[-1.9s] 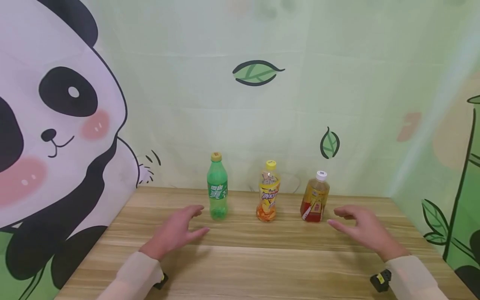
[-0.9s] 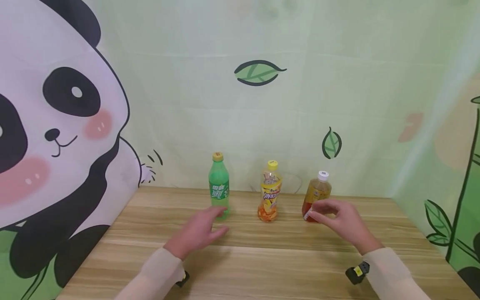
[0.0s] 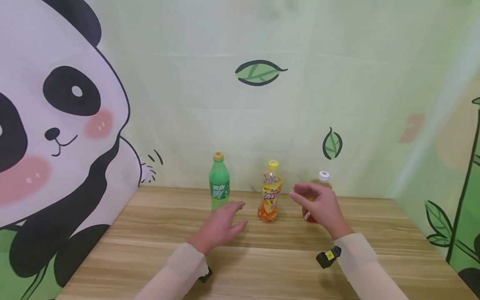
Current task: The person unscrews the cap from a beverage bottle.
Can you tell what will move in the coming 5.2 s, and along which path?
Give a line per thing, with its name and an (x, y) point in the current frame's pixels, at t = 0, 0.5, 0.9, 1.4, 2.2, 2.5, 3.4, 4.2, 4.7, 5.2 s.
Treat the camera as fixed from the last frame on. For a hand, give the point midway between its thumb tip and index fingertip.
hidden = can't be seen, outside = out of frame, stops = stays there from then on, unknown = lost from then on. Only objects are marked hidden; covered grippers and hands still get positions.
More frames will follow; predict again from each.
iced tea bottle with yellow label: (271, 193) (271, 193) (271, 193) (271, 193) (271, 193) (270, 193) (270, 192) (269, 194) (271, 200) (272, 210)
yellow bottle cap: (273, 164) (273, 164) (273, 164) (273, 164) (273, 164) (273, 163) (273, 163) (273, 165) (274, 169) (276, 176)
left hand: (243, 207) (250, 205) (255, 200) (261, 195) (268, 194) (268, 194) (269, 192) (269, 193) (272, 198) (274, 208)
right hand: (286, 188) (281, 176) (277, 169) (274, 164) (268, 161) (267, 161) (266, 161) (263, 164) (265, 168) (265, 175)

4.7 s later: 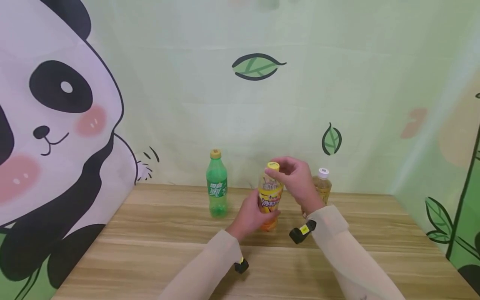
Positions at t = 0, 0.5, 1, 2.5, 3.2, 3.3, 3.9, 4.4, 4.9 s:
iced tea bottle with yellow label: (269, 198) (271, 208) (272, 217) (275, 225) stops
yellow bottle cap: (273, 167) (274, 173) (276, 180) (280, 187) stops
left hand: (271, 196) (273, 205) (276, 213) (279, 220) stops
right hand: (263, 165) (264, 172) (265, 179) (267, 184) (268, 185) (268, 185) (266, 186) (265, 185) (266, 180)

